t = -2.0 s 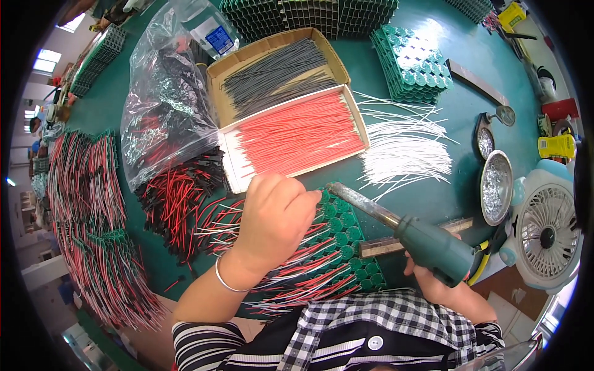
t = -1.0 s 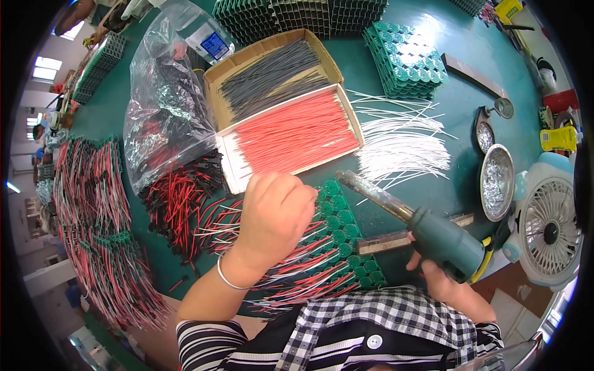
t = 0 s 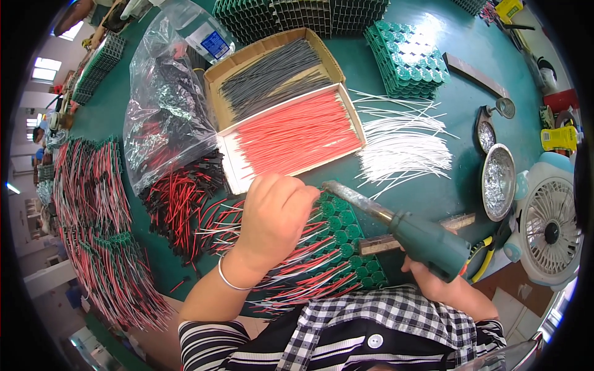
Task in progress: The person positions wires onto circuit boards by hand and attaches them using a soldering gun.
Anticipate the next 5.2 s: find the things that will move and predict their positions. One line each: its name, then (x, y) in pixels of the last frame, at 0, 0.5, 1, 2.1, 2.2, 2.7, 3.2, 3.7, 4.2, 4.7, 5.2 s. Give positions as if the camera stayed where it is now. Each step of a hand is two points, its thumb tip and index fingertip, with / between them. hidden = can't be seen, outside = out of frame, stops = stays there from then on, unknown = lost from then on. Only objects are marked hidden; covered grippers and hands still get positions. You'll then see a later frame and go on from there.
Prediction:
green soldering gun: (404, 227) (408, 228) (424, 221) (408, 227) (403, 228) (406, 229) (444, 228) (515, 250) (482, 241) (480, 233) (469, 197)
small bunch of red-black connector wires: hidden hidden hidden hidden hidden hidden hidden hidden hidden (201, 195) (315, 235)
left hand: (307, 201)/(313, 195) (309, 202)/(315, 196) (310, 203)/(316, 197) (308, 201)/(311, 197) (308, 202)/(312, 197) (308, 203)/(312, 197) (312, 200)/(315, 195) (242, 205)/(237, 194) (168, 199)/(164, 198) (198, 193)/(193, 195) (229, 188)/(292, 197)
right hand: (407, 269)/(402, 244) (410, 269)/(402, 246) (417, 262)/(412, 245) (407, 270)/(402, 245) (406, 270)/(401, 245) (407, 272)/(401, 247) (432, 264)/(428, 243) (495, 269)/(505, 253) (466, 271)/(473, 247) (462, 266)/(469, 239) (473, 242)/(453, 193)

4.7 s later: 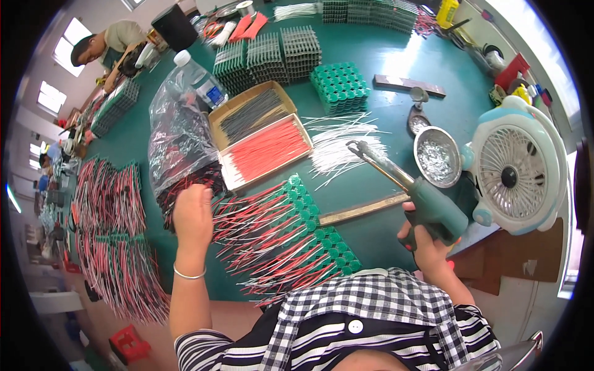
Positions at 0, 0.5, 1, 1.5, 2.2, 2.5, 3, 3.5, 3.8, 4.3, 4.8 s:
green soldering gun: (420, 194) (390, 162) (372, 156) (438, 142) (411, 156) (427, 132) (389, 161) (382, 162) (392, 160) (363, 172) (354, 175)
small bunch of red-black connector wires: (206, 192) (270, 186) (311, 193) (353, 179) (315, 179) (343, 205) (323, 187) (322, 183) (317, 185) (319, 183) (324, 181)
left hand: (204, 189)/(200, 194) (223, 159)/(253, 162) (258, 164)/(288, 177) (295, 196)/(305, 195) (316, 175)/(327, 171) (351, 210)/(355, 202) (332, 181)/(334, 181) (331, 178)/(329, 175) (320, 173)/(324, 168) (317, 176)/(329, 169) (322, 183)/(335, 179)
right hand: (414, 226)/(412, 202) (401, 192)/(382, 166) (396, 186)/(348, 164) (448, 176)/(418, 149) (426, 188)/(388, 159) (441, 175)/(400, 162) (351, 226)/(360, 199) (352, 220)/(359, 206) (361, 212)/(369, 201) (346, 224)/(360, 195) (346, 221)/(372, 186)

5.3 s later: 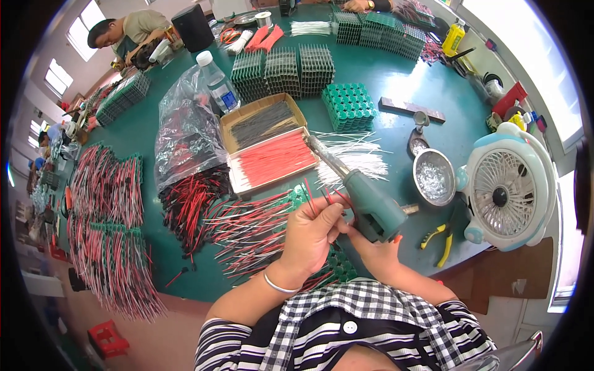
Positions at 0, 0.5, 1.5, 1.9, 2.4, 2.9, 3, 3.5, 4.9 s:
green soldering gun: (358, 185) (349, 188) (370, 179) (376, 178) (368, 181) (458, 190) (425, 195) (415, 189) (372, 217)
small bunch of red-black connector wires: (330, 198) (321, 206) (330, 205) (326, 201) (305, 205) (260, 192) (260, 193) (238, 181) (276, 189)
single red-black connector wire: hidden hidden hidden (343, 210) (336, 211) (315, 238) stops
left hand: (336, 204)/(345, 197) (337, 208)/(332, 198) (338, 209)/(339, 209) (326, 202)/(333, 193) (318, 201)/(326, 191) (277, 216)/(282, 201) (276, 214)/(281, 200) (258, 204)/(262, 188) (285, 211)/(290, 200)
right hand: (344, 232)/(371, 197) (340, 232)/(371, 198) (350, 227)/(361, 206) (355, 226)/(360, 213) (353, 229)/(356, 217) (426, 230)/(425, 203) (413, 227)/(409, 207) (405, 219)/(395, 206) (372, 235)/(365, 225)

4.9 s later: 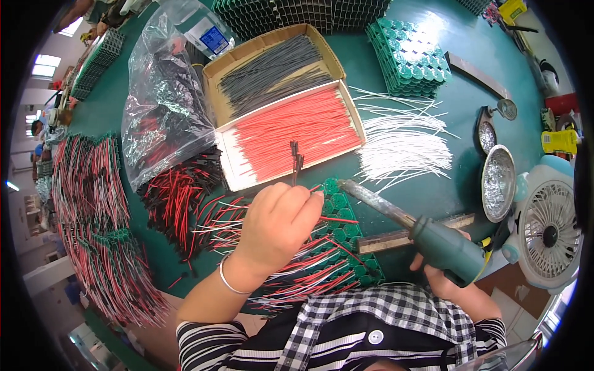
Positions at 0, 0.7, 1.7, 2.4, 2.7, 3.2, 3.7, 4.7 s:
green soldering gun: (425, 232) (419, 231) (413, 226) (418, 231) (415, 239) (414, 240) (431, 238) (412, 241)
small bunch of red-black connector wires: (295, 178) (282, 177) (294, 172) (290, 183) (296, 186) stops
right hand: (422, 262)/(413, 237) (420, 256)/(411, 240) (416, 250)/(407, 234) (420, 257)/(411, 242) (419, 263)/(412, 252) (417, 262)/(413, 253) (425, 268)/(416, 248) (417, 264)/(411, 255)

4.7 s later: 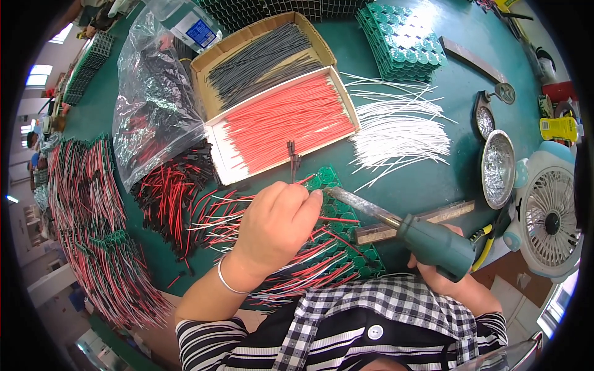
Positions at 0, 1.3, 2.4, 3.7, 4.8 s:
green soldering gun: (412, 230) (413, 226) (473, 224) (427, 245) (430, 242)
left hand: (303, 211)/(317, 194) (304, 211)/(316, 197) (306, 206)/(316, 193) (306, 222)/(321, 209) (305, 225)/(319, 212)
right hand: (418, 253)/(411, 244) (425, 255)/(416, 239) (457, 262)/(448, 226) (420, 272)/(414, 264) (427, 265)/(417, 257)

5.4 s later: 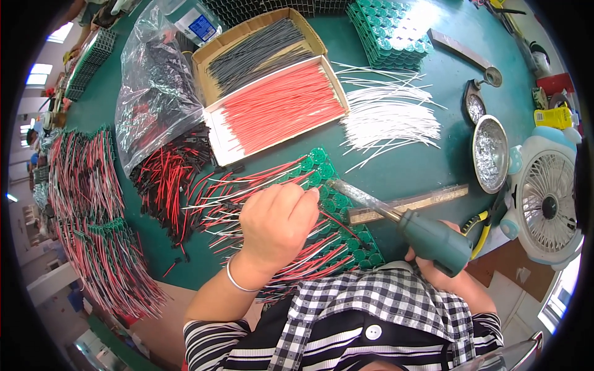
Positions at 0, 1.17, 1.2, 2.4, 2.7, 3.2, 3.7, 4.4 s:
green soldering gun: (412, 225) (463, 224) (465, 226) (455, 215) (460, 203) (476, 175) (435, 172) (422, 241)
single red-black connector wire: (341, 224) (341, 224) (341, 224) (348, 220) (373, 247) (415, 200) (388, 248) hidden
left hand: (308, 200)/(312, 196) (296, 219)/(293, 199) (289, 225)/(285, 204) (320, 220)/(327, 215) (336, 249)/(338, 249) (364, 265)/(374, 250) (367, 242)/(375, 242) (312, 212)/(318, 207)
right hand: (415, 247)/(407, 246) (449, 263)/(447, 230) (450, 264)/(448, 230) (448, 252)/(448, 217) (456, 242)/(441, 199) (479, 200)/(457, 183) (455, 203)/(421, 192) (419, 270)/(416, 256)

